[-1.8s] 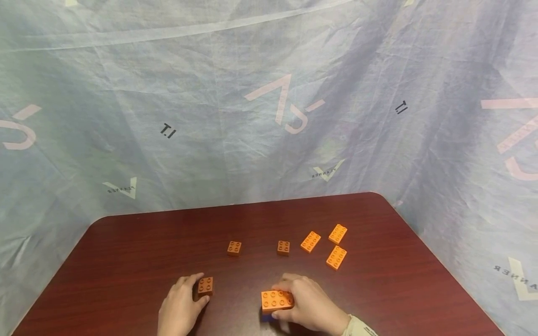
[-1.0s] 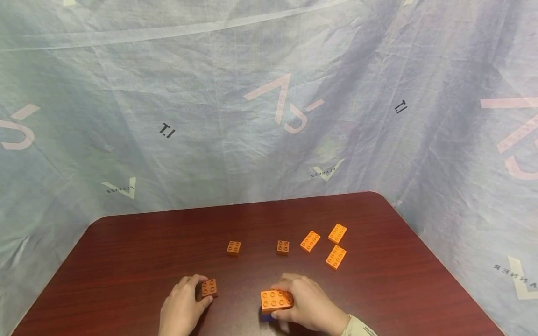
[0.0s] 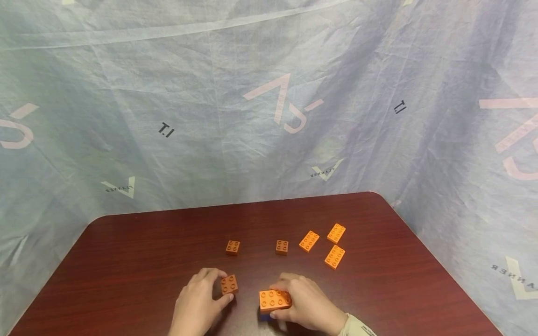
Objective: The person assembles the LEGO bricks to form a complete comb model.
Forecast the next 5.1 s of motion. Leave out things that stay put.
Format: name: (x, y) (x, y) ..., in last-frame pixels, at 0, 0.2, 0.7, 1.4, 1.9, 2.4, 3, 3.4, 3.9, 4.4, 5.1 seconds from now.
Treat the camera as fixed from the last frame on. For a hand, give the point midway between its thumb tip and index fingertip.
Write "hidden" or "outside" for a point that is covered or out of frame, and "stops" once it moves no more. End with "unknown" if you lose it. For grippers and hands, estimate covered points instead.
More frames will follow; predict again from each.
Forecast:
brown 2x2 LEGO brick: (229, 286) (234, 285) (249, 288) (264, 295) stops
left hand: (231, 290) (237, 290) (252, 293) (268, 299) (270, 299) (269, 300) (269, 301) (269, 302) (269, 302) (274, 301) (276, 299)

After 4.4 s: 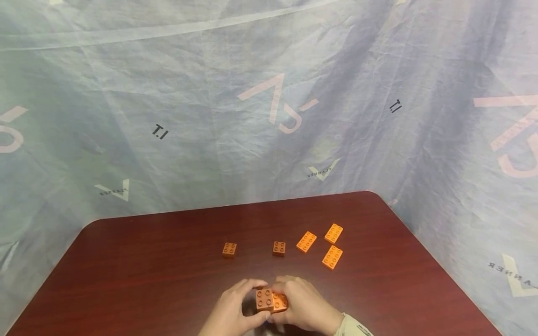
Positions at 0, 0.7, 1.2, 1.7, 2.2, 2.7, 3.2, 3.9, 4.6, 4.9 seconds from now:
right hand: (269, 313) (268, 314) (266, 312) (269, 310) (290, 296) (312, 282) (331, 266) (338, 256) (336, 258) (336, 263)

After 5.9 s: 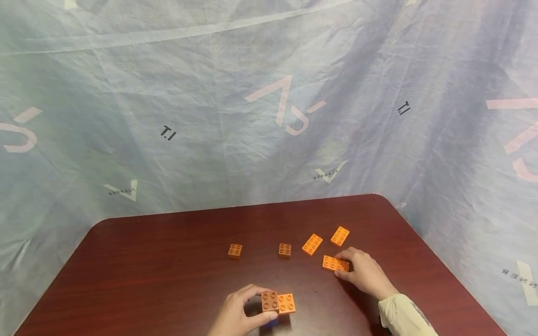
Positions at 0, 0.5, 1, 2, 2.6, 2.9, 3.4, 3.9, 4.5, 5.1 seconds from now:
orange 2x4 LEGO plate: (335, 264) (333, 263) (329, 264) (309, 271) (298, 280) (290, 288) (282, 294) (279, 297) stops
right hand: (336, 269) (333, 266) (328, 267) (307, 273) (295, 283) (288, 291) (280, 297) (273, 299) stops

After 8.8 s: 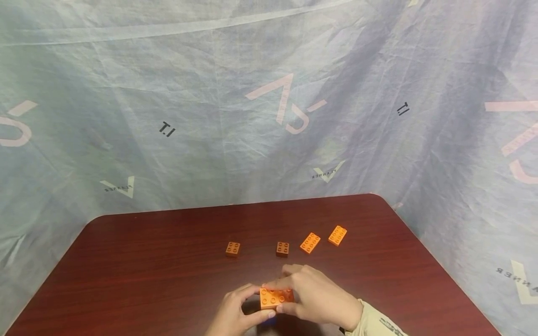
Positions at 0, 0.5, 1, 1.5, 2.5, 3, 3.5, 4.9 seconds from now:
left hand: (274, 302) (274, 303) (274, 303) (275, 303) (269, 313) (249, 277) (230, 259) (233, 252)

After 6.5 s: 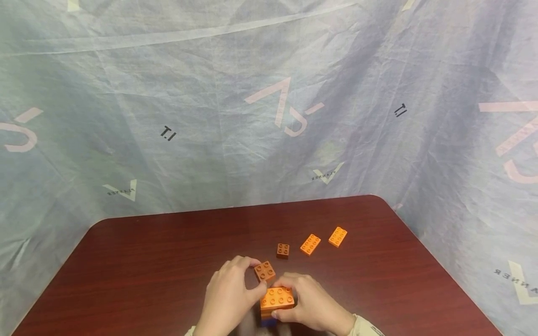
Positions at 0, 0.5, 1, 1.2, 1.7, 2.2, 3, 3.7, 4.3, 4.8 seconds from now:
brown 2x2 LEGO brick: (265, 273) (267, 290) stops
left hand: (264, 277) (267, 296) (266, 298) (269, 297) (272, 297) stops

